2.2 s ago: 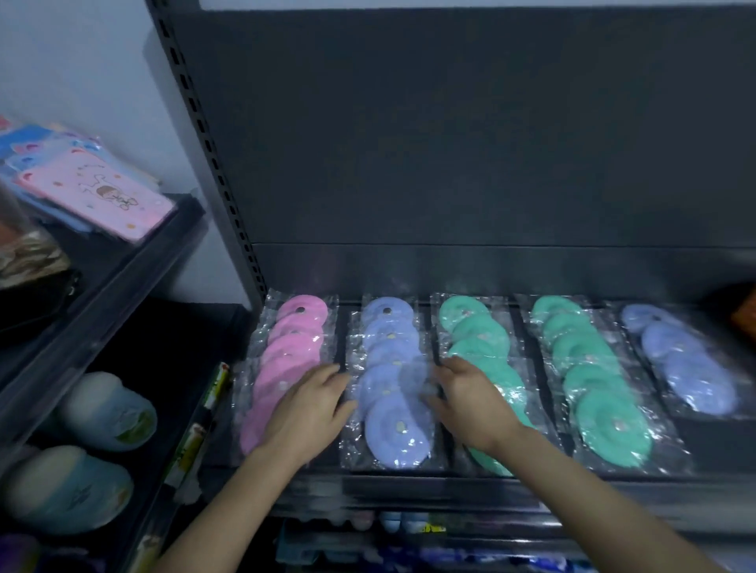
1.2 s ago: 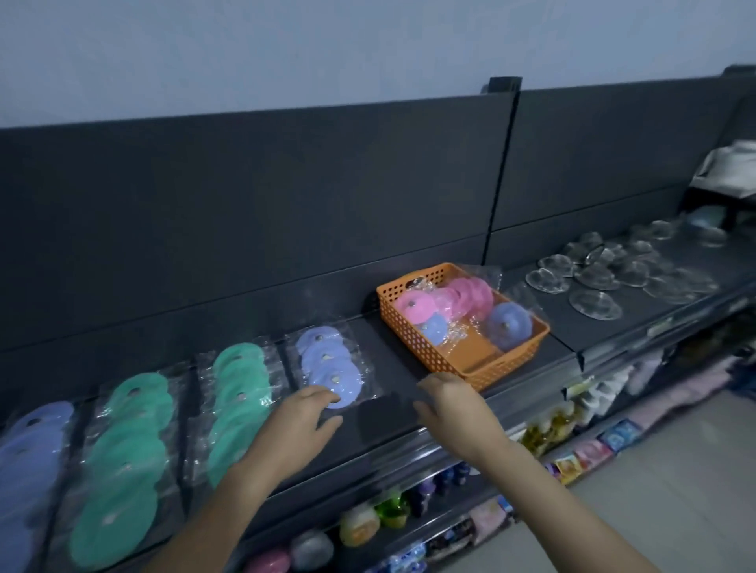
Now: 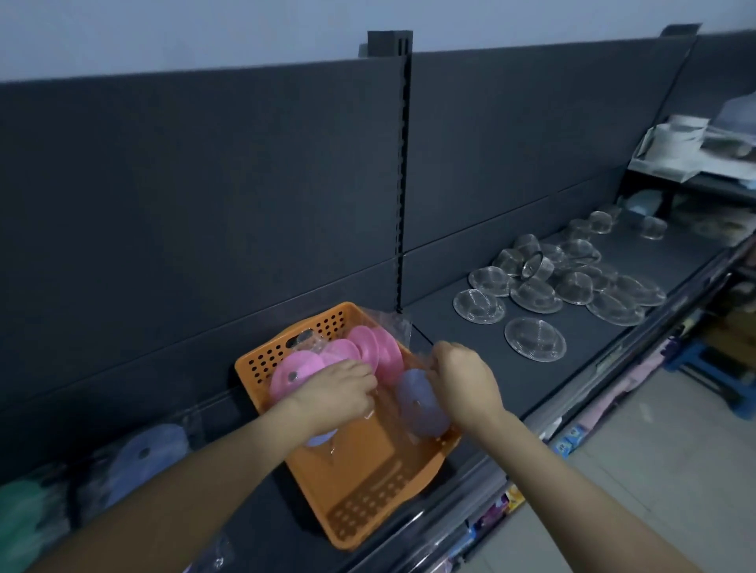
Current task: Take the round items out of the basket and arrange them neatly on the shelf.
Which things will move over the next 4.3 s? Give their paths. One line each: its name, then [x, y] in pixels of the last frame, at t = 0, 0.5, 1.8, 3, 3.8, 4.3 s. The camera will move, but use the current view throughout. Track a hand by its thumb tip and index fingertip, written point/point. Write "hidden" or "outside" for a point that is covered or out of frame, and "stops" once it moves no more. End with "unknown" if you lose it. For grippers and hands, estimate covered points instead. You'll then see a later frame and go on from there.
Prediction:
smaller wrapped blue lid: [317, 425] [332, 339] [216, 400] [152, 554] stops
larger wrapped blue lid: [421, 402] [422, 324] [250, 472] outside outside outside
left hand: [352, 399]/[365, 396] [309, 341]/[293, 348] [184, 462]/[181, 457] outside outside outside
right hand: [440, 370]/[440, 367] [461, 290]/[455, 285] [271, 409]/[300, 416] [204, 542]/[222, 544] outside/[128, 548] outside/[132, 556]

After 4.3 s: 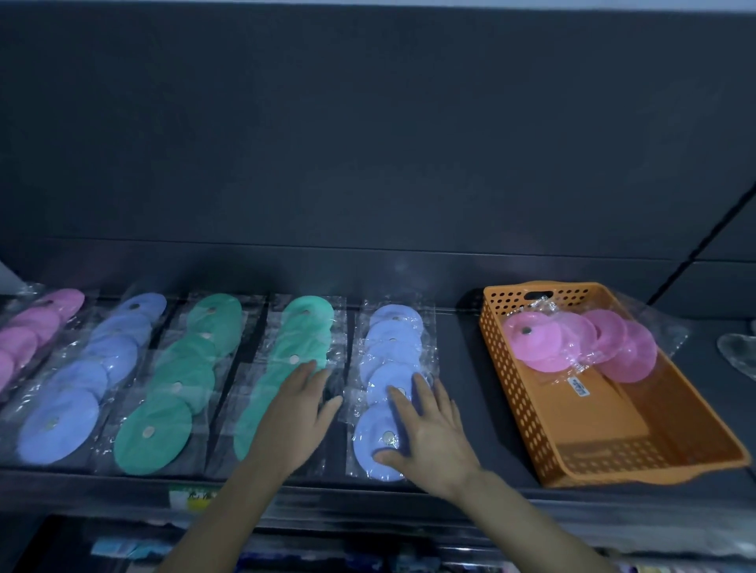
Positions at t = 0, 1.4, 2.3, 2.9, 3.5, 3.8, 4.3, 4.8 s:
orange plastic basket: [600, 390] [600, 390] [723, 411] outside stops
small wrapped pink lid: [532, 336] [532, 336] [532, 336] [672, 344] [680, 351] [690, 309] [655, 297] [558, 315]
wrapped pink lid: [555, 352] [555, 352] [555, 352] [699, 361] [701, 353] [714, 310] [684, 296] [590, 314]
wrapped pink lid: [578, 334] [578, 334] [578, 334] [578, 334] [578, 334] [629, 358] [625, 351] [631, 289]
wrapped pink lid: [606, 334] [606, 334] [606, 334] [606, 334] outside [737, 352] [697, 340] [736, 289]
large wrapped pink lid: [632, 353] [632, 353] [632, 353] [632, 353] outside outside [734, 335] [746, 330]
left hand: [340, 396]/[324, 372] [522, 360]/[497, 322] [663, 365]/[664, 346] [736, 384]/[715, 336] [708, 335]/[692, 321] [708, 302]/[718, 284] [675, 293]/[690, 262] [592, 305]/[597, 286]
right hand: [375, 449]/[391, 382] [567, 360]/[573, 325] outside outside outside outside [745, 346]/[732, 345] [753, 306]/[750, 315]

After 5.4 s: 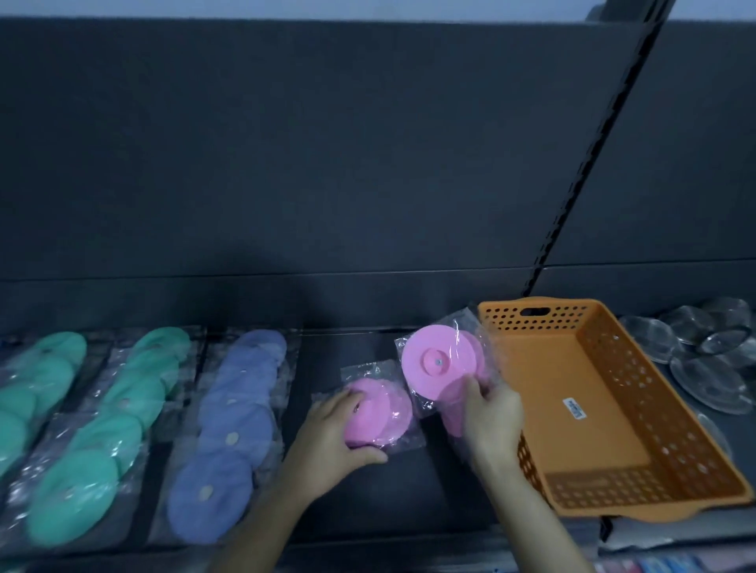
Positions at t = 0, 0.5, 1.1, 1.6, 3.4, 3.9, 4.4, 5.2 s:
small wrapped pink lid: [384, 409] [383, 401] [364, 379] [359, 350] stops
wrapped pink lid: [371, 413] [362, 432] [358, 373] stops
wrapped pink lid: [437, 362] [435, 374] [438, 386] [427, 373] [410, 380] [366, 391] [368, 405] [366, 406]
wrapped pink lid: [465, 358] [464, 364] [466, 375] [453, 359] hidden [379, 395] [370, 416] [365, 446]
large wrapped pink lid: [457, 413] [456, 423] [462, 427] hidden hidden [411, 393] [433, 415] [449, 419]
left hand: [387, 453]/[363, 384] [364, 446]/[363, 395] [329, 380]/[329, 385] [323, 348]/[326, 355] [394, 353]/[400, 369] [364, 362]/[389, 364] [341, 405]/[360, 381] [354, 409]/[336, 368]
right hand: [474, 378]/[464, 398] [469, 381]/[464, 392] [474, 387]/[471, 392] [465, 373]/[464, 373] unknown

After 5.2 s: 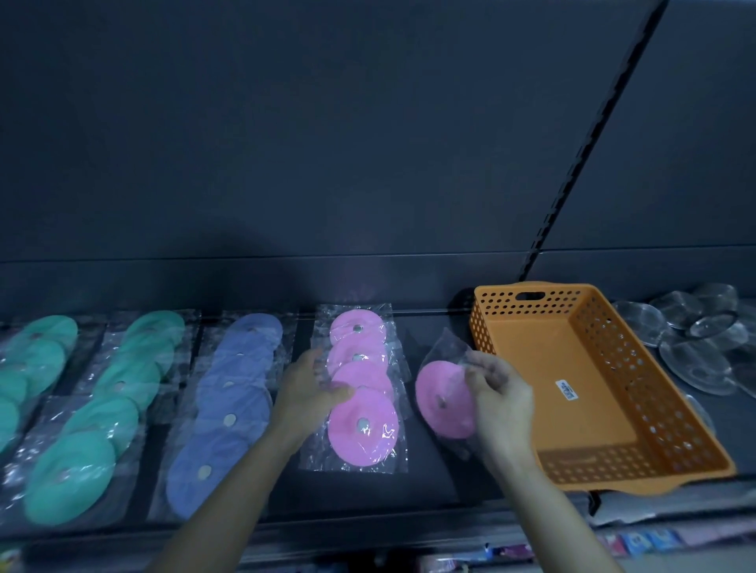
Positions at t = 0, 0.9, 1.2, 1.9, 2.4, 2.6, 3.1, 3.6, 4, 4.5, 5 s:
large wrapped pink lid: [446, 399] [376, 454] [363, 462] [358, 464] stops
left hand: [351, 391]/[333, 350] [315, 414]/[308, 382] [310, 415]/[313, 385] [351, 434]/[313, 374] [348, 425]/[345, 406] [344, 435]/[332, 436] [319, 410]/[307, 400] [313, 415]/[306, 390] [311, 413]/[305, 394] [314, 348]/[314, 358] [314, 328]/[317, 326]
right hand: [472, 369]/[464, 355] [403, 437]/[419, 453] [403, 459]/[411, 462] [392, 454]/[393, 410] [403, 439]/[403, 442] [409, 439]/[409, 444] [386, 449]/[389, 388] [379, 417]/[392, 399] [378, 418]/[390, 425] [401, 370]/[405, 383] [405, 367]/[397, 382]

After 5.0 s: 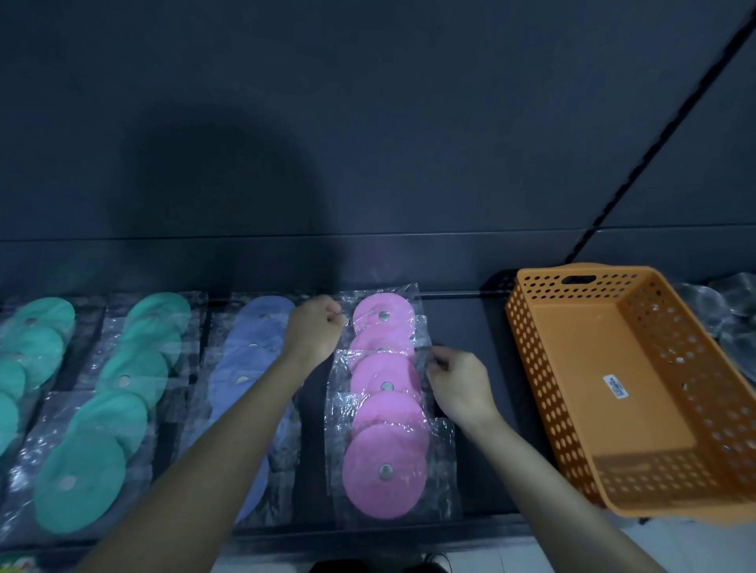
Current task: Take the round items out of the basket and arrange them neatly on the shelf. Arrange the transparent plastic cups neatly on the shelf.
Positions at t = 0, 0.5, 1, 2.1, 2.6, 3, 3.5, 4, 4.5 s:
orange plastic basket: [632, 388] [632, 388] [632, 388] [609, 390] [541, 384] [530, 387] [536, 386] stops
left hand: [334, 316]/[338, 312] [334, 353]/[323, 328] [362, 416]/[347, 376] [598, 394]/[568, 369] [512, 387]/[499, 365] [495, 386]/[486, 366] [573, 387]/[560, 349] outside outside
right hand: [438, 362]/[430, 380] [435, 374]/[428, 373] [402, 451]/[417, 393] [705, 414]/[715, 372] [628, 404]/[636, 367] [614, 409]/[624, 368] [702, 414]/[706, 387] outside outside

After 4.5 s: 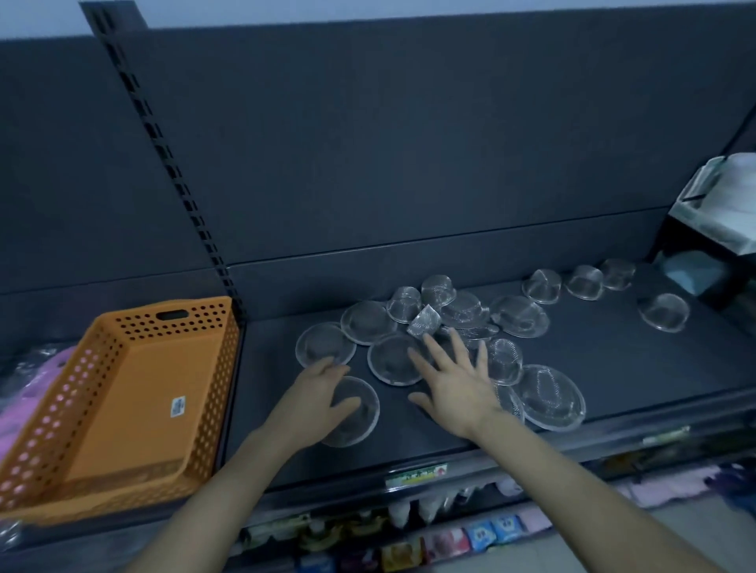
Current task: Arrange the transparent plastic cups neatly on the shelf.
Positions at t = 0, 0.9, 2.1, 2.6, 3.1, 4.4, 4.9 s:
small clear saucer: [325, 346] [309, 334] [286, 333] stops
small clear saucer: [369, 321] [369, 321] [352, 324] stops
clear saucer: [347, 411] [347, 411] [347, 411] [347, 411] [335, 403] [282, 371] [290, 373]
clear saucer: [397, 358] [397, 358] [397, 358] [397, 358] [386, 370] [364, 365] [371, 364]
left hand: [359, 396]/[350, 360] [323, 349]/[314, 323] [297, 340]/[291, 316] [375, 354]/[371, 328] [338, 419]/[332, 367] [309, 382]/[303, 351] [483, 396]/[478, 357]
right hand: [408, 389]/[410, 343] [389, 328]/[396, 310] [347, 337]/[348, 304] [416, 331]/[421, 325] [382, 374]/[374, 344] [372, 356]/[373, 330] [511, 377]/[492, 342]

